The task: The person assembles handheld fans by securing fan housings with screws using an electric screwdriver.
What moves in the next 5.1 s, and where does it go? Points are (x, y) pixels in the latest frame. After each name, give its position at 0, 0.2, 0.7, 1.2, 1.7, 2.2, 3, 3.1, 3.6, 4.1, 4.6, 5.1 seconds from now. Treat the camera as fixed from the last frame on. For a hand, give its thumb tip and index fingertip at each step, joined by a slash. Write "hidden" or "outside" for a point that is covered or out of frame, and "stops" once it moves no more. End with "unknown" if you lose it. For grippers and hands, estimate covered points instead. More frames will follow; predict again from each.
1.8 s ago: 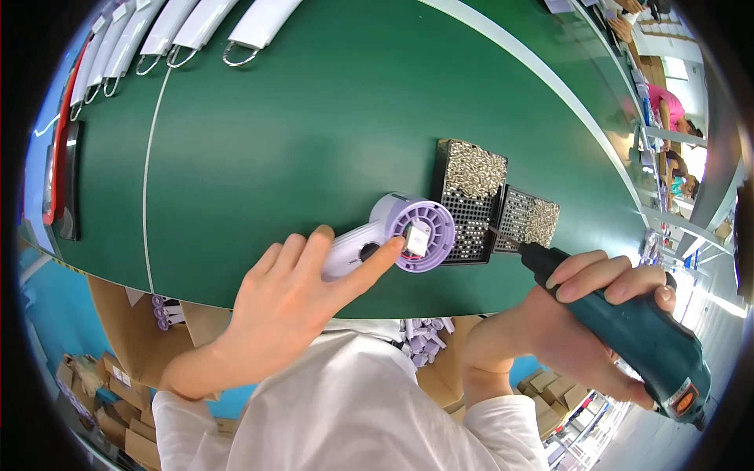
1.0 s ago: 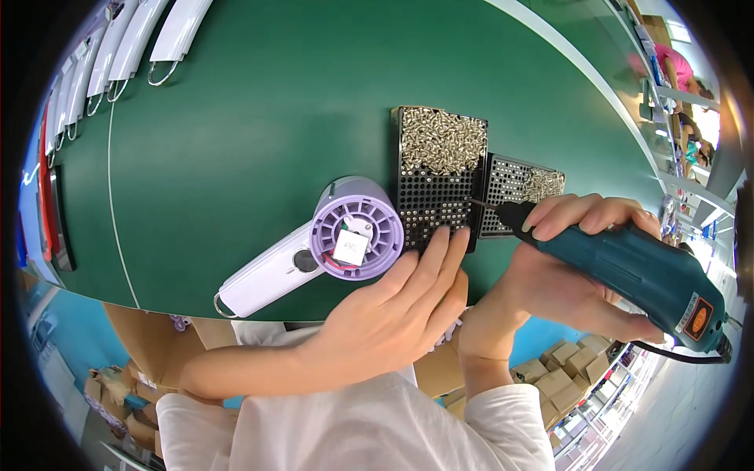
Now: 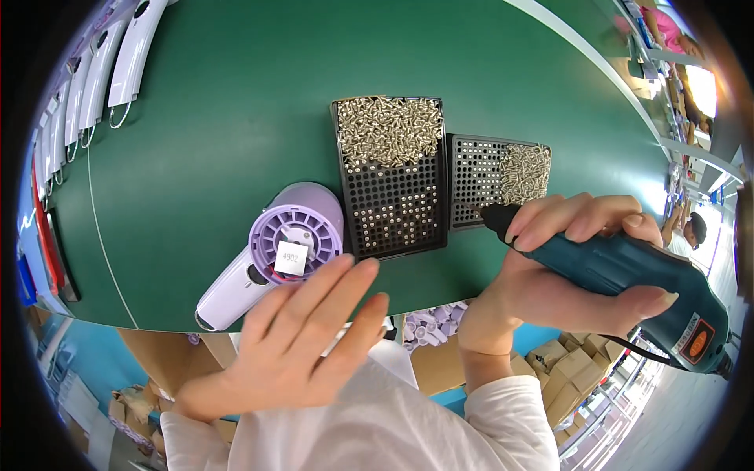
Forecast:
teal electric screwdriver: (613, 271) (611, 273) (610, 280) (610, 275) (620, 318) (511, 456) outside outside (536, 427) (611, 448) (630, 266) (628, 248)
lilac handheld fan: (265, 259) (265, 259) (265, 268) (264, 266) (272, 264) (281, 262) (274, 265) (274, 264) (273, 263) (212, 132) outside outside
left hand: (363, 322)/(371, 302) (320, 329)/(320, 311) (275, 313)/(266, 289) (272, 303)/(263, 277) (279, 306)/(235, 246) (270, 298)/(266, 250) (269, 299)/(262, 250) (273, 298)/(265, 250) (278, 295)/(262, 244) (237, 167)/(205, 106) outside unknown
right hand: (663, 317)/(645, 214) (664, 325)/(644, 219) (662, 327)/(639, 220) (662, 323)/(637, 219) (657, 406)/(685, 276) unknown

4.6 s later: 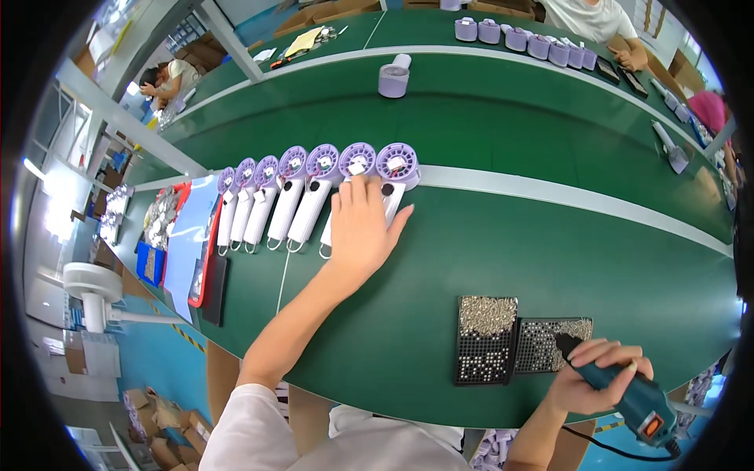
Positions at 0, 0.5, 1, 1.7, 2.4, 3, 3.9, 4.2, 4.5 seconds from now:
teal electric screwdriver: (619, 386) (616, 374) (609, 383) (565, 377) (558, 400) (484, 427) (480, 424) (486, 449) (544, 406)
lilac handheld fan: (396, 75) (378, 73) (251, 81) (401, 308) (407, 309) (404, 310) (403, 311) (390, 311) (390, 329)
left hand: (401, 206)/(377, 175) (394, 90)/(357, 79) (201, 93)/(234, 68) (370, 250)/(418, 261) (365, 246)/(424, 262) (361, 248)/(422, 265) (358, 250)/(418, 263) (348, 251)/(406, 268) (410, 338)/(401, 292)
right hand: (630, 369)/(633, 354) (621, 358)/(624, 344) (634, 377)/(640, 348) (561, 348)/(564, 338) (578, 388)/(578, 361) (516, 456)/(512, 416) (491, 444)/(507, 411) outside/(525, 448) (568, 399)/(573, 371)

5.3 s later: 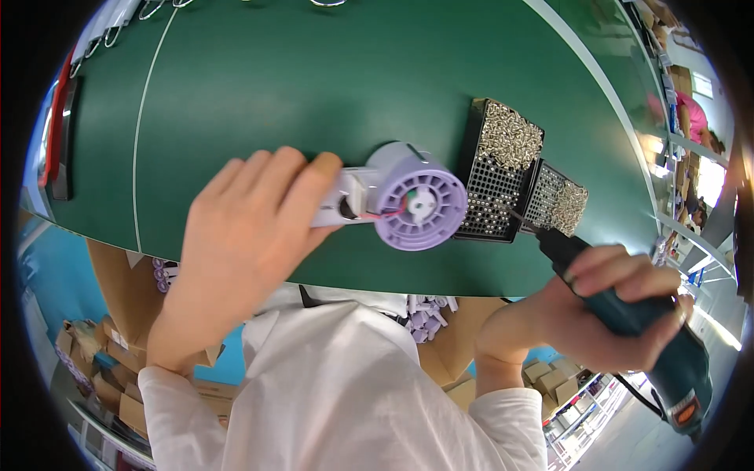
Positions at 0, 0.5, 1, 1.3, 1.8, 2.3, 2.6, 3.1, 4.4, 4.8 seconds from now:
teal electric screwdriver: (636, 318) (614, 345) (586, 354) (555, 381) (598, 381) (623, 276) (628, 285) (614, 346) (652, 305) (643, 281)
lilac handheld fan: (371, 197) (399, 202) (395, 202) (393, 206) (399, 206) (388, 207) (392, 214) (392, 229) (388, 211) (368, 188)
left hand: (316, 222)/(333, 163) (340, 233)/(405, 191) (346, 231)/(413, 190) (337, 239)/(412, 199) (334, 241)/(406, 201) (337, 239)/(384, 204) (335, 245)/(388, 215) (327, 262)/(405, 233) (326, 242)/(388, 216) (326, 228)/(386, 200)
right hand: (676, 333)/(678, 290) (677, 410)/(697, 335) (633, 420)/(666, 319) (554, 420)/(596, 346) (636, 440)/(672, 390) (650, 268)/(651, 233) (652, 283)/(652, 239) (669, 435)/(694, 354) (687, 331)/(699, 287) (663, 262)/(657, 246)

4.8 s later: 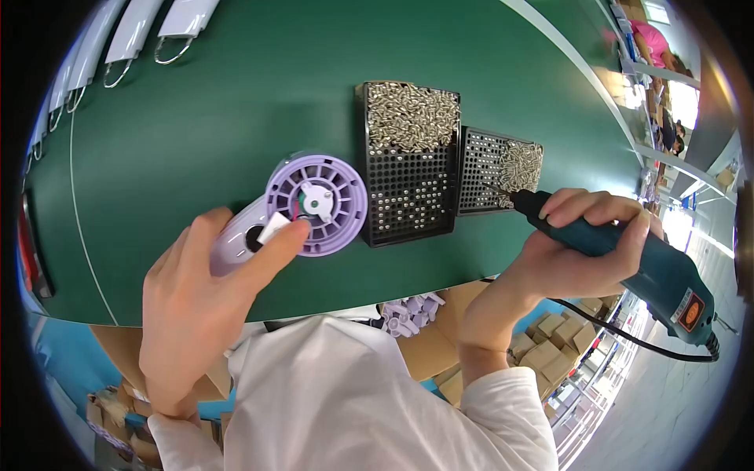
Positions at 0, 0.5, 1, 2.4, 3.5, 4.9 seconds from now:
teal electric screwdriver: (624, 253) (620, 250) (620, 251) (611, 272) (577, 341) (622, 200)
lilac handheld fan: (273, 221) (267, 222) (269, 221) (254, 208) (320, 236) outside
left hand: (248, 270)/(290, 230) (251, 265)/(290, 225) (255, 263)/(285, 223) (246, 254)/(286, 215) (263, 285)/(321, 248) outside
right hand: (647, 227)/(637, 207) (639, 222)/(638, 203) (643, 225)/(620, 214) (631, 237)/(617, 228) (619, 394)/(622, 319) (651, 197)/(638, 193)

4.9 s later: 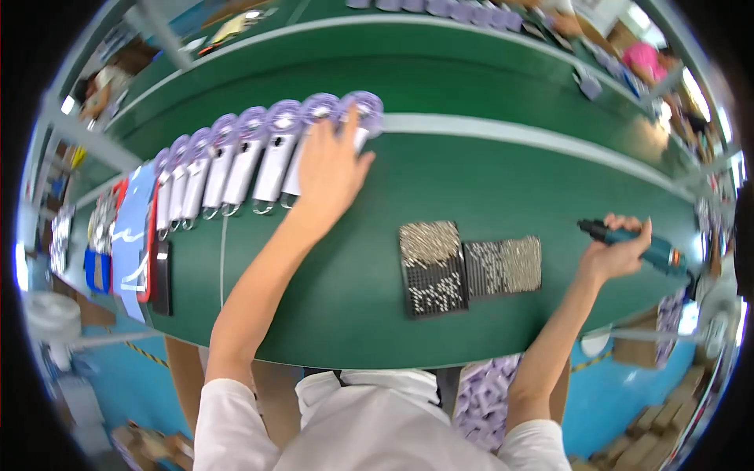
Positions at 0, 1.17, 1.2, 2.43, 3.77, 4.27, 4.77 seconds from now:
teal electric screwdriver: (636, 244) (632, 248) (632, 249) (608, 228) (570, 266) stops
black tray of small screws: (503, 266) (499, 253) (499, 255) (494, 279) (488, 272) stops
left hand: (366, 153)/(357, 106) (516, 227)/(512, 207) (513, 226)/(511, 208) (505, 269)/(516, 227) unknown
right hand: (648, 221)/(634, 227) (641, 229)/(635, 232) (641, 228)/(635, 232) (626, 208)/(619, 214) (606, 372)/(599, 371) (463, 381)/(462, 383) (457, 367)/(462, 375)

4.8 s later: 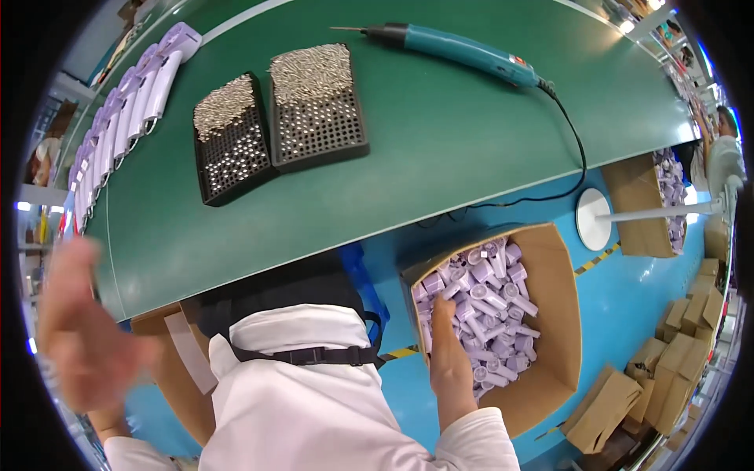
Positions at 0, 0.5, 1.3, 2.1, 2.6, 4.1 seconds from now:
lilac handheld fan: hidden (476, 286) (420, 292) (267, 3) (287, 3) (268, 25)
lilac handheld fan: hidden hidden hidden (622, 173) outside hidden
right hand: (439, 294)/(450, 303) (466, 303)/(463, 300) (464, 327)/(472, 323) (597, 185)/(620, 177) outside/(349, 0) (618, 245)/(603, 240)

